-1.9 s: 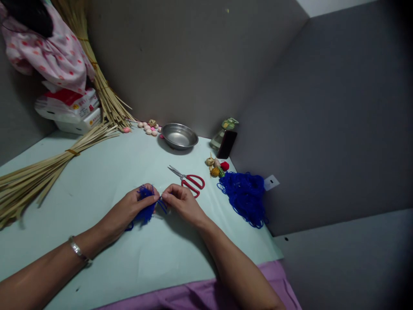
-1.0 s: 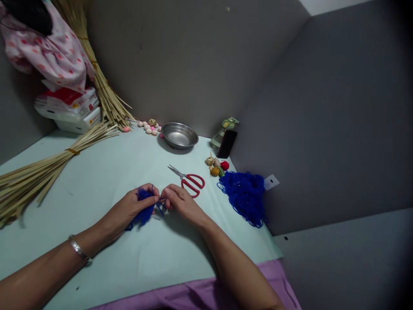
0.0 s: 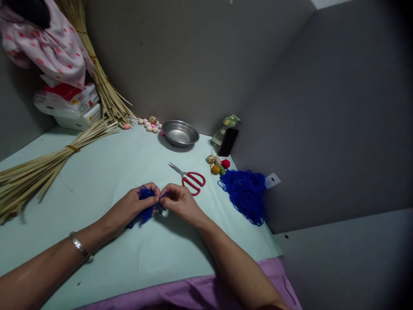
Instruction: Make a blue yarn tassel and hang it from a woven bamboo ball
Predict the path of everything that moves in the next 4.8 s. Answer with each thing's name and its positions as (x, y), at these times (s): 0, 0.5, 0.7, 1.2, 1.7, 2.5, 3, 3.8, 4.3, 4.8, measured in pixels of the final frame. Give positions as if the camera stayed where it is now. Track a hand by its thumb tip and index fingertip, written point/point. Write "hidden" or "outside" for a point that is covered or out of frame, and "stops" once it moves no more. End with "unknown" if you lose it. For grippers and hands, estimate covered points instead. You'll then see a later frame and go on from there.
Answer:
left hand: (166, 201)/(158, 199) (160, 189)/(155, 190) (161, 189)/(156, 190) (164, 194)/(160, 193) (162, 187)/(158, 189) (162, 190)/(158, 187) (164, 192)/(157, 193) (161, 186)/(156, 188) (166, 202)/(156, 198) (164, 194)/(157, 192)
right hand: (158, 202)/(161, 201) (158, 196)/(164, 195) (159, 193)/(165, 193) (156, 196)/(163, 196) (157, 197)/(164, 197) (156, 198)/(160, 201) (162, 191)/(161, 194) (160, 195)/(160, 198) (163, 192)/(162, 194) (163, 185)/(165, 195)

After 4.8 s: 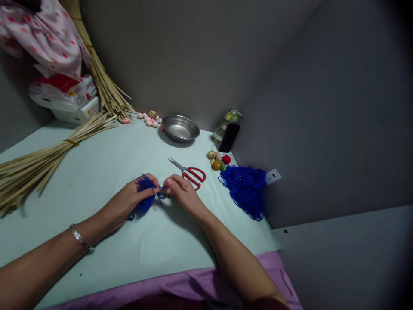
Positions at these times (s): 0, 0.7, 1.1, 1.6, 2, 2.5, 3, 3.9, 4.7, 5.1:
blue yarn tassel: (145, 195) (146, 196) (146, 199) (146, 196) (145, 196) (144, 194) (144, 192) (157, 198) (131, 159) (133, 166)
left hand: (164, 188)/(157, 187) (164, 188)/(159, 187) (164, 190)/(159, 191) (162, 188)/(159, 188) (163, 188)/(159, 189) (162, 184)/(158, 185) (161, 181)/(156, 183) (175, 194)/(169, 193) (147, 151)/(143, 152) (145, 159)/(144, 163)
right hand: (163, 179)/(165, 190) (159, 187)/(163, 188) (161, 194)/(163, 192) (163, 192)/(163, 190) (161, 194)/(163, 193) (161, 192)/(163, 191) (166, 182)/(169, 183) (165, 178)/(169, 180) (153, 140)/(154, 155) (142, 166)/(146, 170)

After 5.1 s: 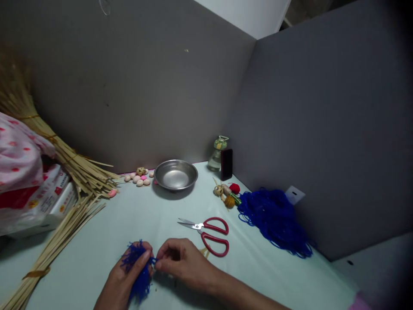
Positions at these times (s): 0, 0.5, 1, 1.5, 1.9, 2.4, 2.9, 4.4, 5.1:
blue yarn tassel: (139, 271) (146, 279) (139, 279) (156, 300) (157, 295) (159, 294) (159, 299) (158, 289) (160, 294)
left hand: (152, 249)/(150, 249) (164, 263)/(158, 258) (155, 252)/(148, 250) (175, 268)/(172, 269) (174, 266)/(168, 268) (175, 267)/(169, 267) (178, 276)/(169, 277) (172, 265)/(169, 265) (174, 271)/(174, 266)
right hand: (153, 268)/(158, 266) (165, 242)/(166, 251) (149, 279)/(159, 270) (165, 265)/(181, 286) (173, 259)/(176, 265) (167, 269)/(174, 270) (166, 283)/(173, 275) (173, 257)/(176, 262) (173, 265)/(181, 288)

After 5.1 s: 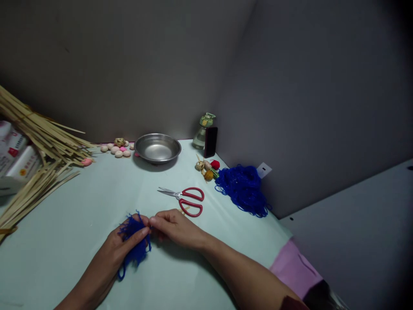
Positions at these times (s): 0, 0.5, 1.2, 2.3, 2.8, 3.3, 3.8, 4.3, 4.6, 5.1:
right hand: (147, 218)/(156, 237) (144, 223)/(152, 224) (141, 236)/(150, 229) (149, 210)/(154, 212) (152, 212)/(154, 210) (149, 218)/(155, 216) (148, 214)/(154, 216) (150, 222)/(151, 224) (148, 226)/(151, 224) (149, 231)/(150, 228)

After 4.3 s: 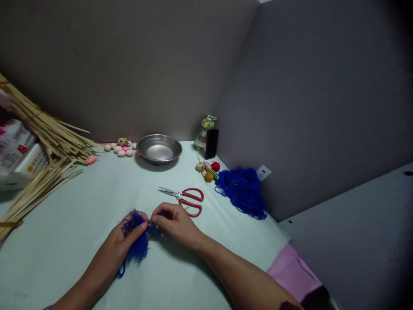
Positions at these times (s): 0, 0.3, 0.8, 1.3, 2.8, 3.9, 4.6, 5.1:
left hand: (150, 219)/(148, 222) (149, 220)/(147, 223) (153, 227)/(147, 227) (147, 219)/(143, 223) (153, 227)/(149, 221) (145, 215)/(142, 207) (150, 220)/(145, 221) (150, 220)/(146, 221)
right hand: (151, 220)/(152, 222) (148, 224)/(151, 222) (149, 229)/(151, 226) (149, 232)/(152, 227) (148, 221)/(150, 221) (147, 221)/(152, 225) (143, 220)/(157, 232) (143, 223)/(152, 223)

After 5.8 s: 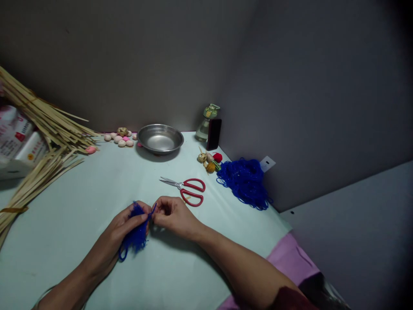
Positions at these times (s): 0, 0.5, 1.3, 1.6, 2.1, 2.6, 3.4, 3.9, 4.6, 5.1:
left hand: (152, 211)/(149, 216) (149, 206)/(145, 211) (145, 202)/(142, 207) (145, 202)/(143, 209) (146, 200)/(143, 207) (149, 204)/(145, 212) (149, 204)/(144, 211) (149, 206)/(145, 214) (153, 209)/(147, 206) (151, 204)/(146, 209)
right hand: (151, 220)/(156, 217) (150, 215)/(154, 212) (145, 214)/(153, 212) (144, 212)/(152, 210) (147, 207)/(154, 207) (146, 209)/(150, 215) (152, 202)/(154, 206) (164, 186)/(164, 187) (145, 210)/(153, 209) (146, 209)/(155, 206)

